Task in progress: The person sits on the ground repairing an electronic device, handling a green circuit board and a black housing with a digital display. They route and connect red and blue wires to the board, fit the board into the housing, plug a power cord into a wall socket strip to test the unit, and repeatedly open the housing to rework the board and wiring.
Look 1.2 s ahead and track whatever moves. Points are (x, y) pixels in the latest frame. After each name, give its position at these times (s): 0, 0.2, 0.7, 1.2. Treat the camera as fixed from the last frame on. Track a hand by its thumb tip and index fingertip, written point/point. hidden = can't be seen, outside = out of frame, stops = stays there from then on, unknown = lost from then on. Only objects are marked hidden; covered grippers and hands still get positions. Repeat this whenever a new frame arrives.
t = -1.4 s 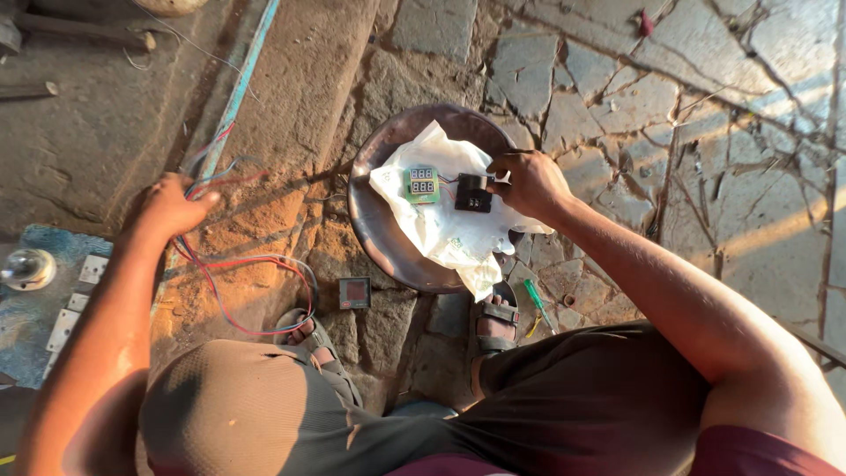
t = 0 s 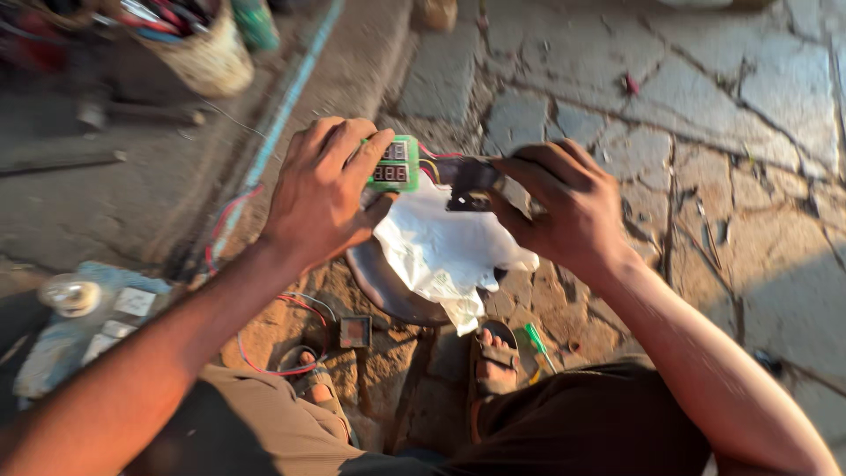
green circuit board with digital display: (393, 164) (380, 170) (350, 235) (381, 268)
black plastic housing: (472, 185) (483, 214) (453, 328) (445, 377)
left hand: (392, 201)/(386, 136) (377, 210)/(360, 138) (374, 264)/(340, 246) (382, 283)/(350, 225)
right hand: (496, 194)/(499, 168) (522, 216)/(531, 188) (480, 328)/(516, 303) (463, 376)/(491, 364)

